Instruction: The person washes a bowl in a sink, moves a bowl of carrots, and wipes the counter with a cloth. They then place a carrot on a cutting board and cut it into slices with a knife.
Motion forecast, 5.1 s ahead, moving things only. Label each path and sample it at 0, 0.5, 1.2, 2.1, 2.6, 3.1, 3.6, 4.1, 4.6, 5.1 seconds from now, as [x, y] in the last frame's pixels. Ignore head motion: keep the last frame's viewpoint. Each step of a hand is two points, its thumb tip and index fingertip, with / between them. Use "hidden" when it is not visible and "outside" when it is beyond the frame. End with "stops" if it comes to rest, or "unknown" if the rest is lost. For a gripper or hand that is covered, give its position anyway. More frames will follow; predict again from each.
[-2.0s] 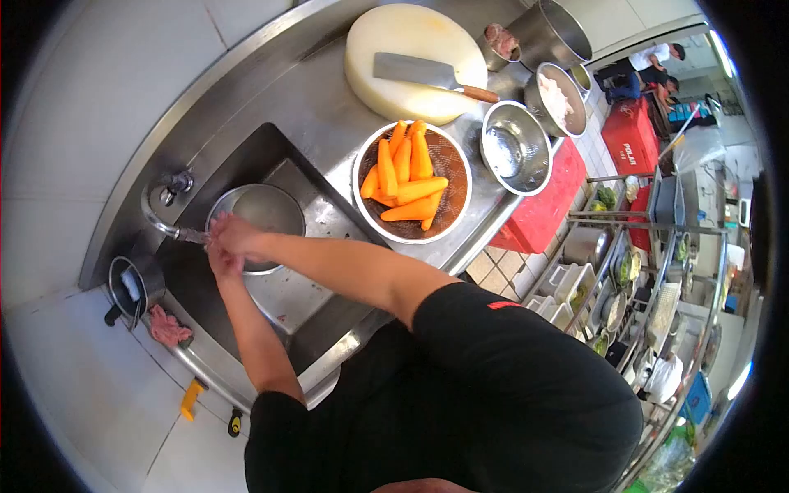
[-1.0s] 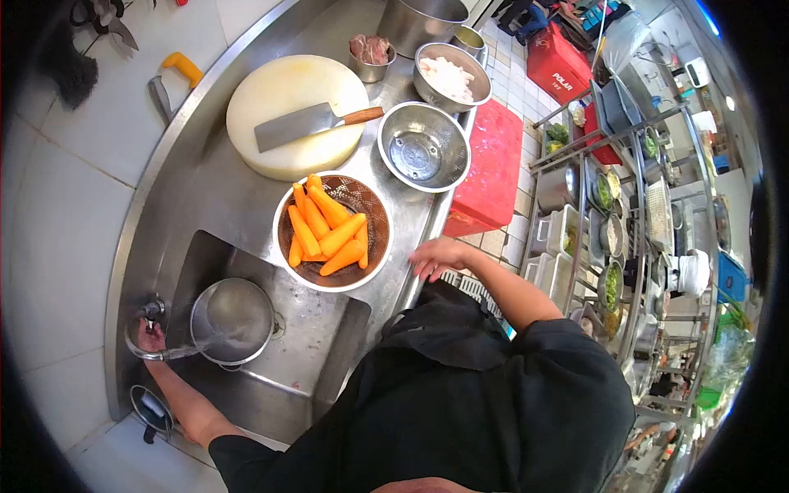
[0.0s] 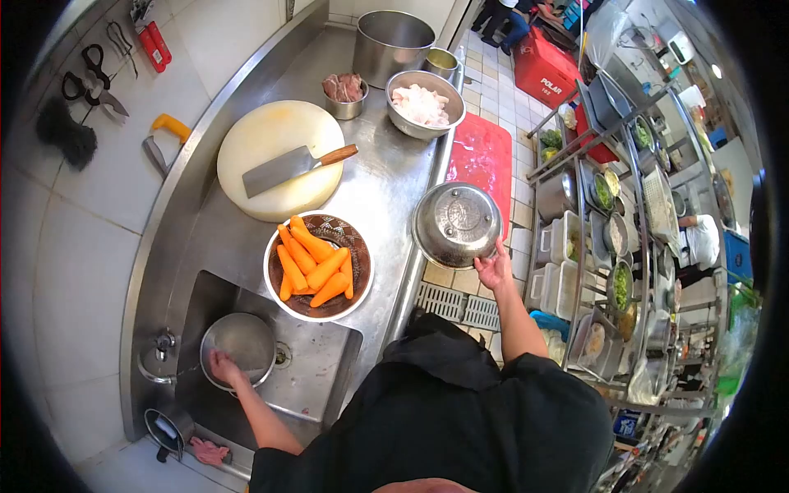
steel colander of peeled carrots: [318, 266] [318, 266] [329, 268] [353, 71] [346, 72] [337, 71] [332, 80] [324, 69] stops
empty perforated steel bowl: [456, 224] [432, 168] [397, 177] stops
round white chopping block: [281, 159] [281, 159] [281, 159] [278, 161] [279, 160] [282, 171] [294, 234] [299, 253] stops
cleaver with light wooden handle: [293, 168] [293, 168] [293, 168] [293, 168] [292, 165] [296, 176] [313, 246] [316, 269] stops
left hand: [218, 349]/[214, 347] [295, 320]/[293, 312] [335, 319]/[334, 315] [300, 195]/[280, 186] [300, 200]/[281, 189] [313, 215]/[292, 205] [334, 292]/[309, 280] [337, 316]/[313, 301] unknown
right hand: [503, 236]/[488, 236] [458, 200]/[459, 201] [386, 278]/[364, 266] [374, 91]/[365, 90] [364, 96]/[357, 92] [356, 92]/[346, 90] [358, 97]/[346, 98] [357, 78]/[344, 79] [348, 83]/[341, 83] [345, 91]/[338, 91]

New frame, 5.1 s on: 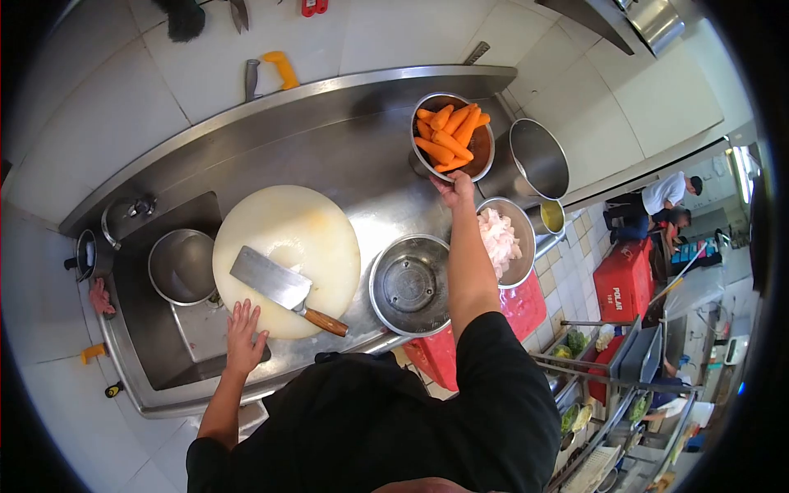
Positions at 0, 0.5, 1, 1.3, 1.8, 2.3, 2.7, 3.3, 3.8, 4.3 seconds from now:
steel colander of peeled carrots: [451, 138] [444, 147] [508, 233] [503, 388] [461, 442] [465, 452] [453, 440] [325, 374] [284, 348] [443, 399]
empty perforated steel bowl: [413, 285] [413, 285] [413, 285] [413, 285] [420, 282] [441, 391] [419, 418] [324, 389] [288, 350] [446, 400]
cleaver with light wooden handle: [285, 287] [285, 289] [285, 287] [285, 287] [285, 287] [285, 287] [285, 287] [285, 287] [346, 333] outside
left hand: [265, 334]/[257, 308] [264, 332]/[259, 306] [262, 334]/[260, 315] [344, 369]/[347, 366] [401, 311]/[402, 301] [409, 406]/[411, 402] [409, 418]/[409, 412] [276, 389]/[283, 377] [283, 360]/[287, 344] [421, 406]/[416, 400]
right hand: [449, 173]/[445, 167] [442, 181]/[439, 170] [498, 288]/[496, 274] [476, 428]/[481, 415] [433, 470]/[436, 460] [451, 477]/[450, 467] [447, 465]/[455, 453] [378, 343]/[376, 335] [352, 360]/[356, 353] outside

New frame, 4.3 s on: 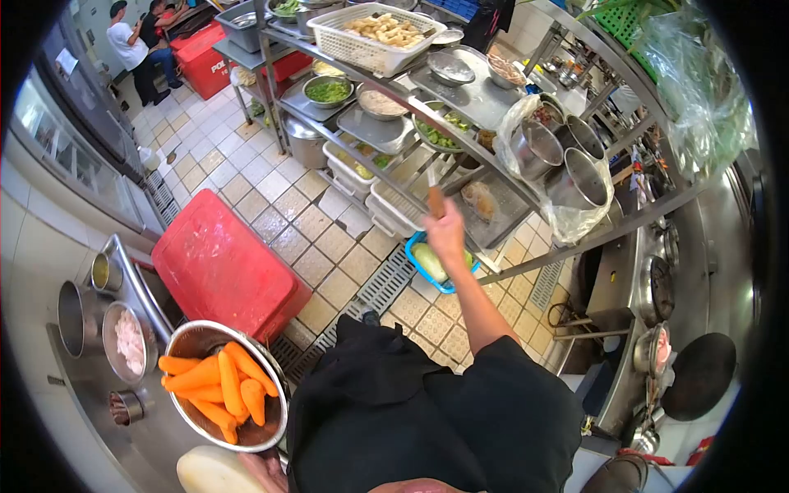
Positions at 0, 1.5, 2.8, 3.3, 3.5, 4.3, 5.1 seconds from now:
steel colander of peeled carrots: [226, 386] [208, 101] [191, 53] [179, 43] [185, 36] [236, 8] outside
empty perforated steel bowl: [227, 381] [208, 100] [189, 54] [170, 43] [176, 36] [213, 7] outside
cleaver with light wooden handle: [434, 192] outside hidden hidden hidden hidden hidden
left hand: [227, 421]/[234, 412] [194, 116]/[197, 118] [175, 64]/[178, 64] [163, 54]/[164, 55] [166, 49]/[168, 49] [200, 15]/[202, 15] outside
right hand: [424, 218]/[432, 208] [259, 29]/[259, 32] [200, 52]/[203, 55] [190, 39]/[190, 43] [194, 32]/[194, 36] [231, 11]/[230, 14] outside/[266, 3]

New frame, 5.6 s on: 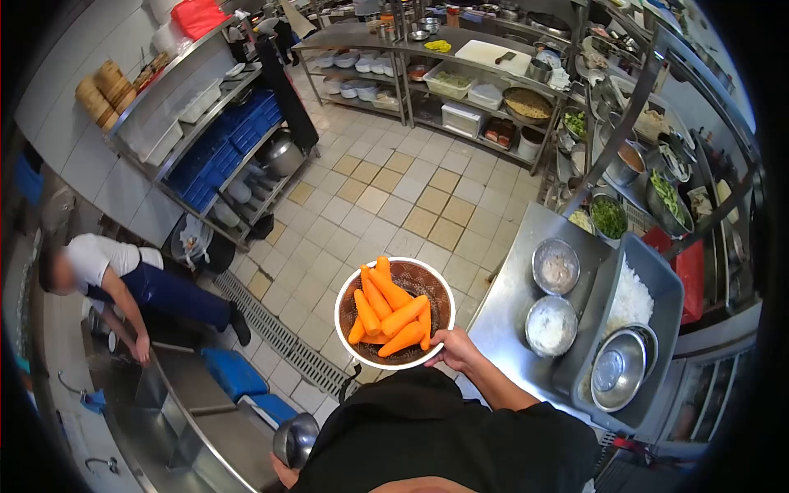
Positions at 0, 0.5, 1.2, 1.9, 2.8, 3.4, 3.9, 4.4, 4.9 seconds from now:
steel colander of peeled carrots: [394, 312] [443, 231] [462, 136] [475, 63] [493, 47] [453, 43] stops
empty perforated steel bowl: [296, 440] [282, 310] [351, 156] [428, 54] [457, 34] [457, 21] [498, 38] [522, 52] [523, 52]
left hand: [290, 437]/[267, 433] [275, 312]/[268, 305] [333, 164]/[334, 165] [412, 58]/[413, 60] [450, 37]/[451, 38] [444, 21]/[444, 22] [483, 33]/[483, 35] [506, 42]/[506, 50] [453, 41]/[455, 47]
right hand: [432, 339]/[425, 330] [453, 262]/[449, 259] [468, 152]/[465, 155] [481, 71]/[478, 75] [498, 55]/[497, 55] [463, 42]/[460, 46] [500, 65]/[508, 65] [513, 75]/[517, 75] [508, 63]/[507, 62]

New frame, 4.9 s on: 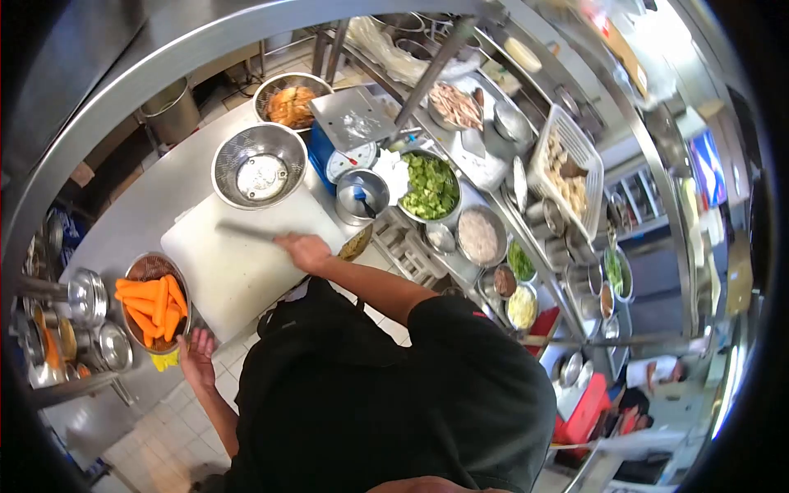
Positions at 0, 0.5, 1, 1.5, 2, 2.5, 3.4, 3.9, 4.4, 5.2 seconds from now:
steel colander of peeled carrots: [155, 303] [146, 285] [135, 261] stops
empty perforated steel bowl: [259, 166] [259, 166] [259, 166] [259, 166] [259, 166] [259, 166] [251, 218] hidden hidden [210, 250]
cleaver with dark red handle: [254, 234] [296, 255] [272, 260] [318, 232] [322, 204] hidden hidden hidden hidden [322, 206]
yellow cloth: [165, 359] [165, 359] [165, 359] [164, 339] [180, 324] [182, 321] [174, 327] stops
left hand: [179, 336]/[188, 329] [163, 321]/[164, 318] [148, 295]/[149, 291] [187, 344]/[168, 334] [199, 325]/[181, 320] [198, 329]/[183, 317] [113, 394]/[104, 362] unknown
right hand: [293, 250]/[280, 240] [336, 280]/[327, 264] [308, 290]/[298, 273] [336, 272]/[334, 253] [332, 238]/[332, 221] [283, 188]/[292, 190] [290, 233]/[287, 228] unknown

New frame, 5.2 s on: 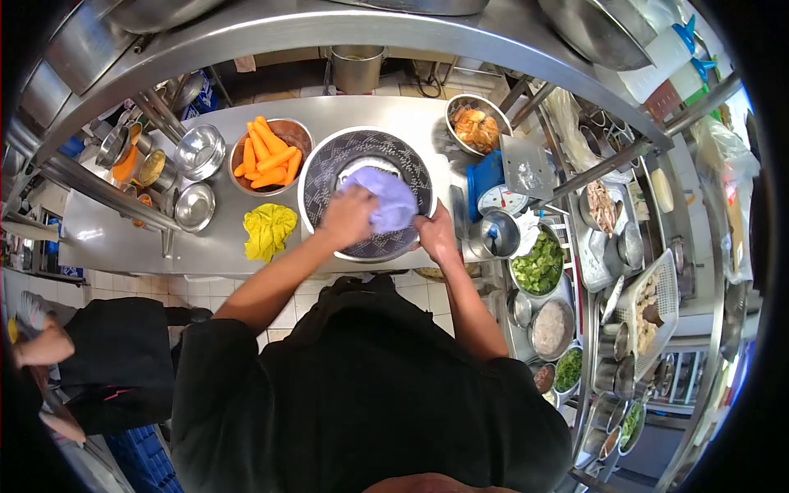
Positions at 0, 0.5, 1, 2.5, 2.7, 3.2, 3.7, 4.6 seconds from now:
empty perforated steel bowl: [366, 194] [384, 210] [420, 166] stops
cleaver with light wooden handle: hidden hidden hidden [611, 230] [606, 238] [606, 243] [644, 218] [536, 238]
lavender cloth: [382, 200] [354, 234] [53, 232] hidden hidden hidden hidden hidden
left hand: [366, 217]/[371, 196] [344, 242]/[351, 231] [45, 299]/[35, 274] [53, 207]/[14, 174] [171, 252]/[169, 240] [246, 305]/[248, 300] [354, 266]/[355, 266] [483, 235]/[474, 270]
right hand: [418, 219]/[417, 196] [432, 222]/[429, 207] [437, 194]/[440, 193] [626, 216]/[624, 220] [614, 205]/[615, 211] [619, 204]/[624, 205] [675, 206]/[681, 206] [481, 265]/[484, 256]

